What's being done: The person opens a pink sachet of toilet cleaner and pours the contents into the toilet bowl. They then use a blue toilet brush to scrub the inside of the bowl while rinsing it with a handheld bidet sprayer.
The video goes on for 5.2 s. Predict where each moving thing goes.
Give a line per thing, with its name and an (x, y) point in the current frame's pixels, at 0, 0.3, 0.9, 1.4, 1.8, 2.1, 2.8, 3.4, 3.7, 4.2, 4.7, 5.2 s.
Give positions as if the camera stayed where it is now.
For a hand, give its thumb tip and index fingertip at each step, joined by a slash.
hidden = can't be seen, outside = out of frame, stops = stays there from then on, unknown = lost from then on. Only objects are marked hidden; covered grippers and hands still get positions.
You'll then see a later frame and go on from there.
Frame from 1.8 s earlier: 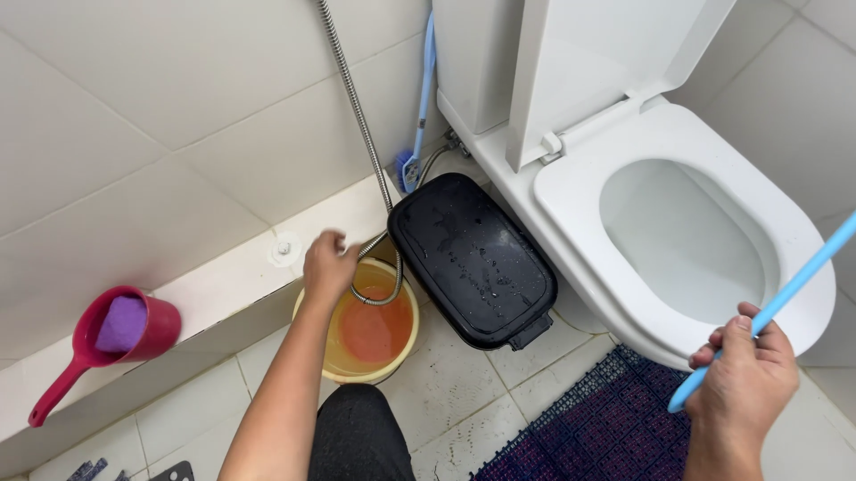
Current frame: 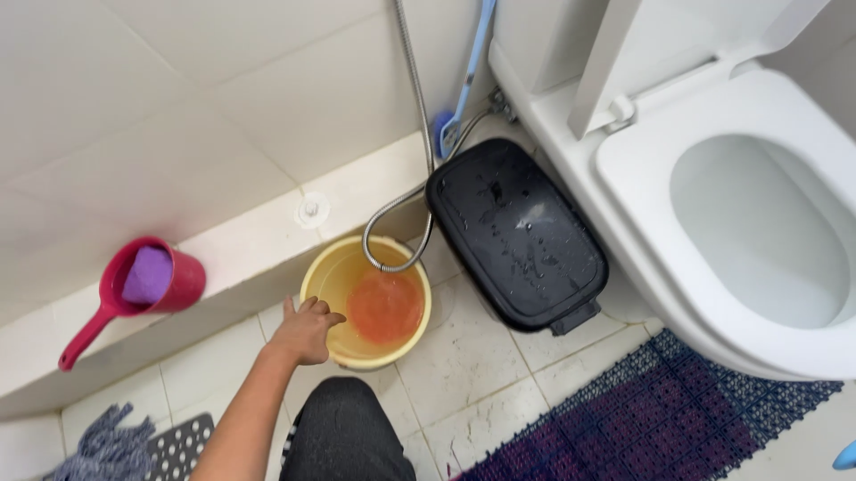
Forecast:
yellow plastic bucket: (365, 302) (357, 268) stops
left hand: (320, 340)/(345, 310) (406, 26)/(384, 18) outside unknown

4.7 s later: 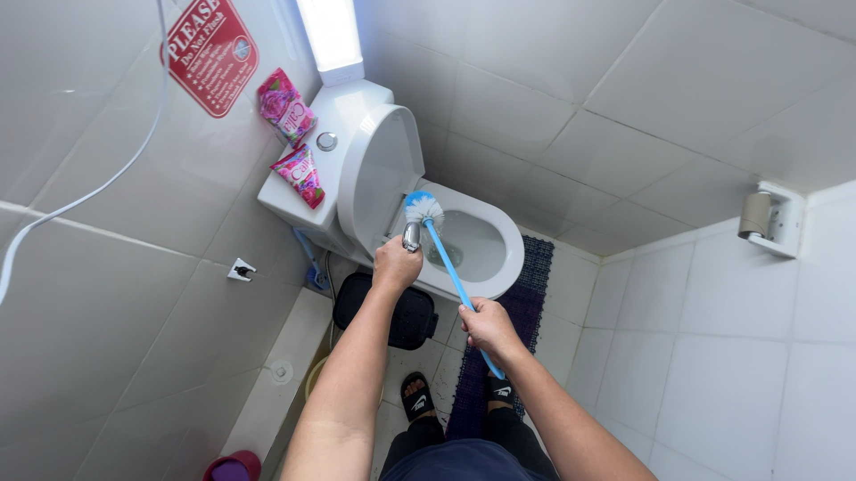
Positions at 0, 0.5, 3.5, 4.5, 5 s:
blue toilet brush with white bristles: (449, 270) (441, 274) (482, 270) (456, 297) (519, 283)
chrome handheld bidet sprayer: (411, 239) (320, 266) (236, 267) stops
left hand: (417, 246)/(411, 247) (339, 258)/(325, 269) unknown
right hand: (461, 306)/(456, 316) (452, 309)/(449, 319) (502, 303)/(490, 298) (479, 335)/(480, 317) (536, 319)/(538, 306)

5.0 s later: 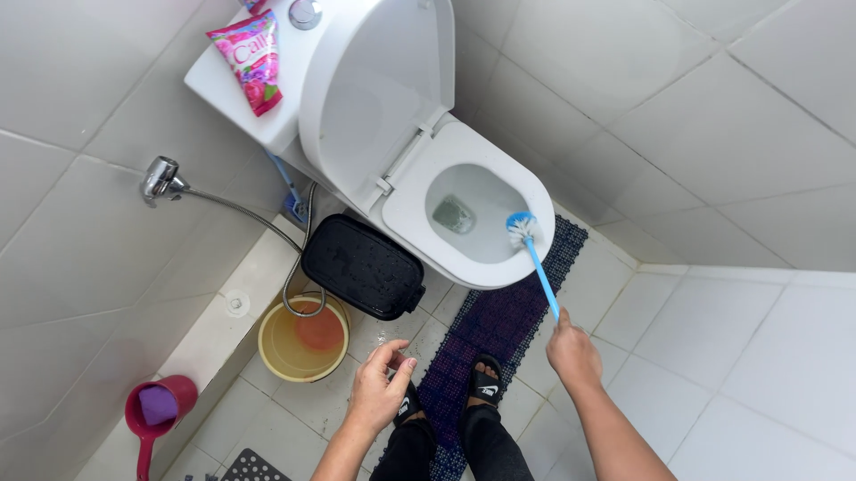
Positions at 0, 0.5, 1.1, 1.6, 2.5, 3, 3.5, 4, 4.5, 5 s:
blue toilet brush with white bristles: (543, 281) (534, 298) (542, 283) (557, 256) (475, 216) (462, 221) (466, 215) (473, 224) (473, 222) (483, 210)
left hand: (412, 359)/(405, 343) (462, 325)/(454, 310) (463, 300)/(457, 285) (479, 272)/(474, 257) (450, 277)/(440, 259) (451, 271)/(442, 256) (462, 260)/(452, 244) (463, 252)/(454, 237) (462, 247)/(452, 233) (437, 251)/(428, 237)
right hand: (554, 332)/(559, 315) (552, 351)/(556, 332) (557, 332)/(560, 315) (570, 310)/(576, 289) (497, 255)/(499, 233) (488, 258)/(488, 236) (484, 252)/(485, 230) (487, 270)/(487, 244) (501, 263)/(500, 239) (497, 253)/(497, 232)

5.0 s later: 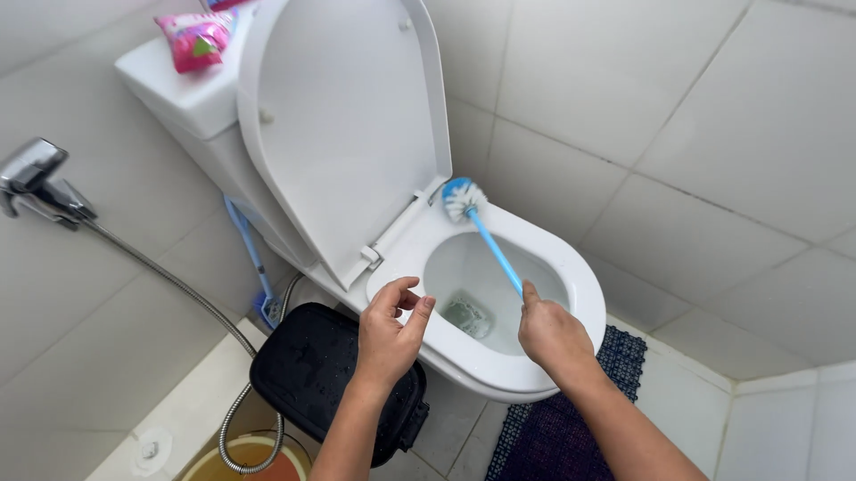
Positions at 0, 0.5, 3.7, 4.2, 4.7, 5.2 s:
blue toilet brush with white bristles: (498, 255) (475, 284) (476, 267) (473, 297) (483, 274) (461, 316)
right hand: (524, 315)/(520, 288) (532, 330)/(520, 303) (523, 321)/(516, 290) (521, 352)/(512, 316) (530, 334)/(528, 303) (517, 372)/(504, 335)

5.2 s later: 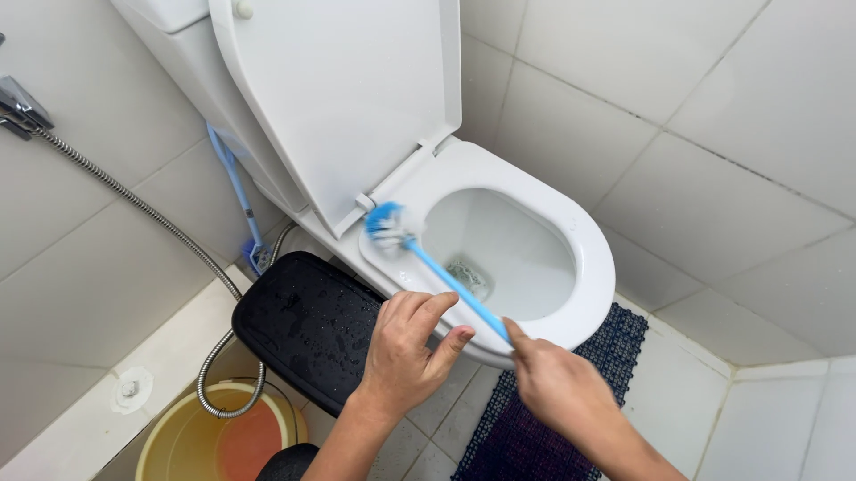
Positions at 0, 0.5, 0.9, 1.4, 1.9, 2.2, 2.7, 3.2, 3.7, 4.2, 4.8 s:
blue toilet brush with white bristles: (455, 287) (444, 277) (431, 282) (484, 229) (515, 214) (591, 220) (552, 345) (548, 357) (539, 335) (550, 324) (563, 306)
left hand: (477, 330)/(456, 295) (460, 319)/(444, 293) (468, 317)/(451, 292) (481, 305)/(464, 281) (517, 292)/(494, 271) (521, 311)/(493, 290) (491, 304)/(464, 282) (519, 253)/(478, 256) (512, 266)/(474, 258) (518, 276)/(483, 263) (503, 291)/(480, 264)
right hand: (511, 350)/(500, 310) (511, 357)/(502, 315) (503, 364)/(497, 320) (521, 295)/(524, 263) (526, 277)/(533, 252) (613, 289)/(617, 270) (636, 420)/(596, 382) (602, 439)/(588, 411) (600, 377)/(577, 377) (621, 364)/(583, 333) (617, 328)/(577, 307)

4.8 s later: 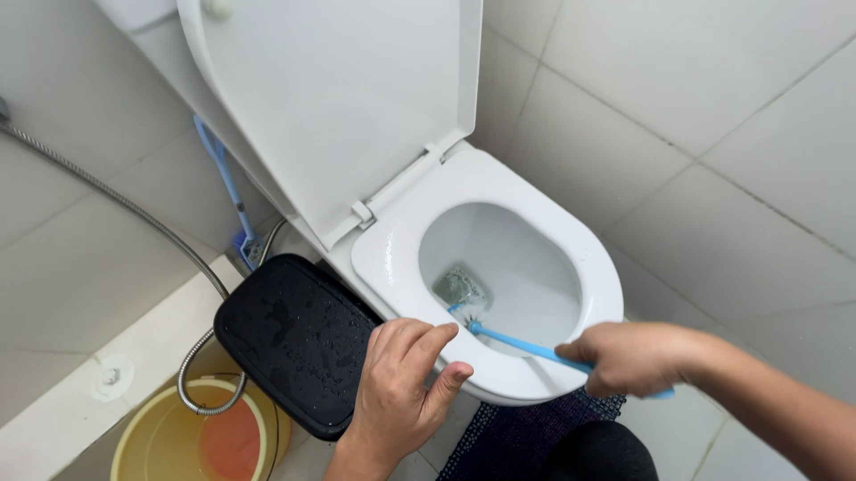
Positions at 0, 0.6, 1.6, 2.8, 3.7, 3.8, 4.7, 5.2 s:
blue toilet brush with white bristles: (539, 351) (513, 335) (509, 321) (492, 322) (483, 341) (450, 341) (500, 304) (556, 281)
left hand: (471, 368)/(453, 330) (478, 379)/(461, 339) (468, 401)/(450, 356) (428, 337)/(417, 321) (439, 318)/(431, 321) (422, 314)/(419, 320) (439, 295)/(431, 304) (456, 302)/(447, 310)
right hand: (588, 384)/(554, 352) (552, 364)/(555, 360) (564, 334)/(564, 338) (532, 361)/(528, 365) (498, 397)/(493, 384) (467, 392)/(463, 373) (541, 344)/(537, 353) (602, 337)/(593, 335)

